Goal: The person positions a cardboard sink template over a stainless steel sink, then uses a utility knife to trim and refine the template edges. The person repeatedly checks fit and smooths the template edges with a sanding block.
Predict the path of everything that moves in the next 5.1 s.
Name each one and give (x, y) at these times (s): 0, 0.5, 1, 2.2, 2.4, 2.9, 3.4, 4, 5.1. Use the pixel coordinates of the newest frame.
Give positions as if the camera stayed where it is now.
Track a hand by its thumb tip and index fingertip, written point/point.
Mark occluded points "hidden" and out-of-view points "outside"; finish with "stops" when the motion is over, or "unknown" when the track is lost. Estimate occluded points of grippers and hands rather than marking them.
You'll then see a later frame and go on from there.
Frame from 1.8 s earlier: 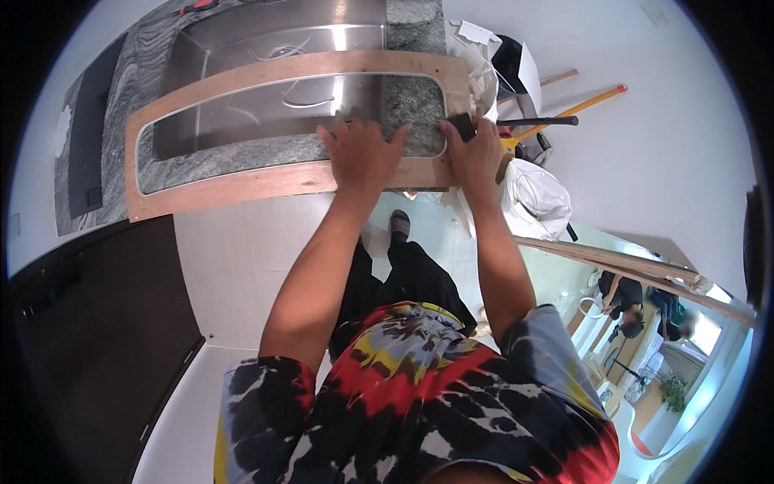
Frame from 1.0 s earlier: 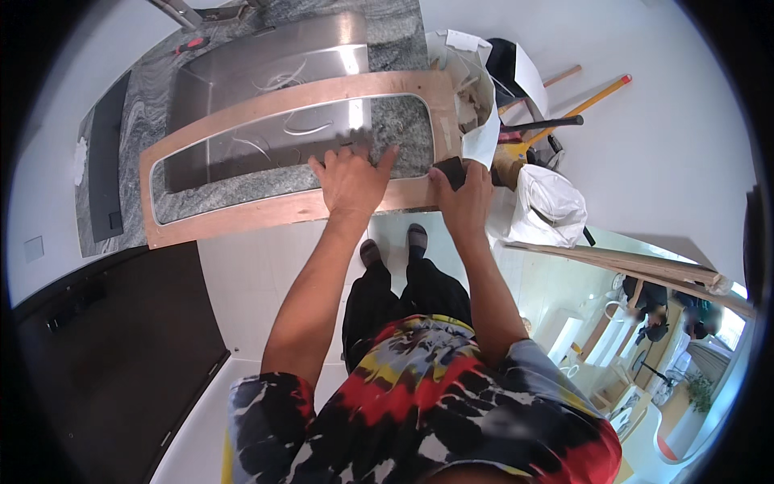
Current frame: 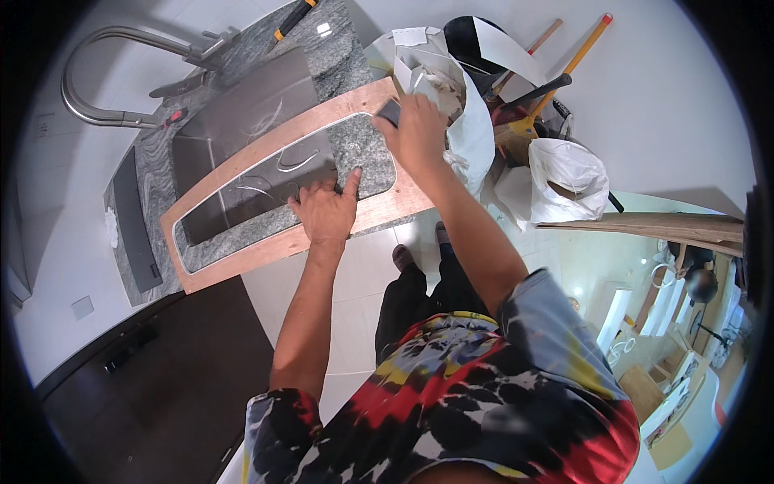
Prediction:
dark sandpaper block: (389, 114) (400, 151) (387, 112) (388, 118) (394, 141) (411, 173) (408, 173) (381, 99) (401, 143)
right hand: (377, 126)/(401, 112) (385, 159)/(409, 144) (369, 125)/(395, 106) (373, 123)/(397, 105) (378, 154)/(399, 131) (393, 178)/(419, 155) (389, 184)/(415, 166) (368, 112)/(392, 94) (386, 153)/(407, 119)

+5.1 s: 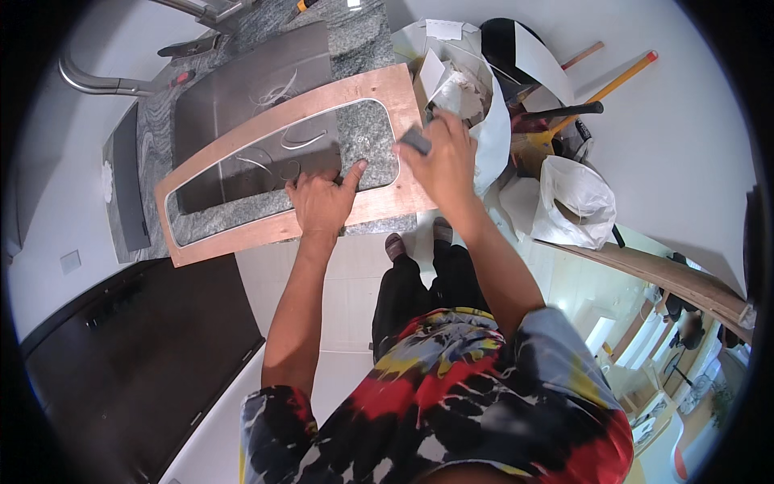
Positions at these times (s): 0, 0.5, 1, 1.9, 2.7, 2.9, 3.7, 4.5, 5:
wooden frame panel with oblong cutout: (284, 160) (279, 159) (273, 166) (271, 160) (236, 281) (220, 304) (180, 300) (291, 237) (275, 185)
dark sandpaper block: (416, 142) (409, 181) (424, 194) (479, 151) (464, 345) (423, 379) (420, 340) (368, 317) (316, 269)
left hand: (365, 161)/(337, 171) (362, 168)/(333, 184) (355, 166)/(326, 161) (349, 231)/(315, 197) (220, 283)/(234, 278) (201, 291)/(214, 290) (153, 332)/(168, 310) (259, 180)/(246, 177) (288, 129)/(277, 128)
right hand: (399, 149)/(427, 117) (392, 187)/(417, 159) (410, 200)/(436, 176) (459, 149)/(468, 145) (424, 339)/(433, 320) (387, 364)/(395, 357) (399, 339)/(406, 328) (365, 304)/(364, 287) (312, 244)/(317, 236)

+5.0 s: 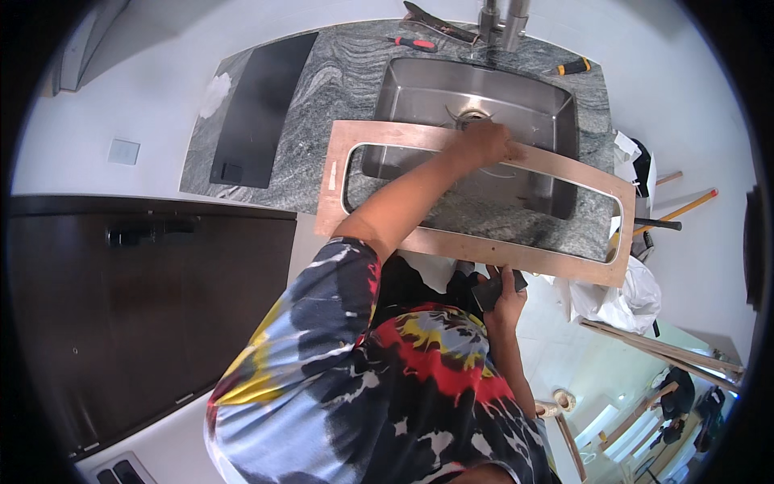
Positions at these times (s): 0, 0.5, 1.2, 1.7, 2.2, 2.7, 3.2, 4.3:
wooden frame panel with oblong cutout: (484, 197) (468, 190) (462, 192) (458, 200) stops
dark sandpaper block: (497, 288) (503, 294) (416, 234) (390, 227) (374, 225) (367, 217) (414, 224) (423, 227)
left hand: (522, 157)/(497, 149) (355, 239)/(356, 200) (366, 167)/(361, 141) (386, 153)/(384, 125) (390, 161)/(383, 123) (387, 159)/(381, 121) (385, 162)/(381, 125) (387, 156)/(385, 120)
right hand: (509, 264)/(505, 259) (520, 280)/(518, 278) (411, 244)/(412, 230) (385, 249)/(398, 225) (364, 256)/(376, 225) (363, 242)/(369, 215) (404, 248)/(417, 218) (415, 242)/(432, 215)

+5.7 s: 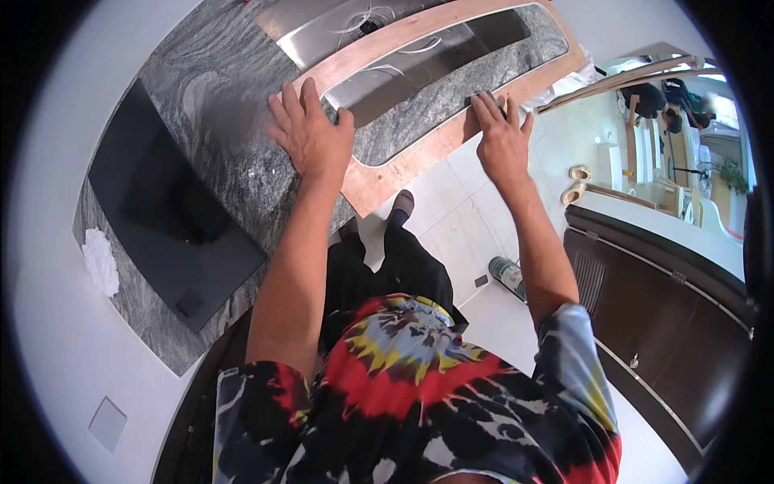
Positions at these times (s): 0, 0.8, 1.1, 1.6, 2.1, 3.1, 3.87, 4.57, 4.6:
dark sandpaper block: (480, 111) (473, 108) (423, 133) (498, 89) (497, 91) (488, 89) (477, 96) (504, 94) (480, 104)
left hand: (339, 111)/(306, 81) (336, 114)/(306, 82) (331, 114)/(301, 83) (330, 113)/(304, 82) (322, 121)/(294, 89) (305, 128)/(278, 94) unknown
right hand: (493, 127)/(473, 94) (477, 128)/(467, 96) (441, 162)/(419, 130) (503, 113)/(493, 79) (498, 107)/(491, 78) (497, 114)/(485, 84) (493, 121)/(482, 87) (500, 124)/(489, 89) (485, 133)/(476, 99)

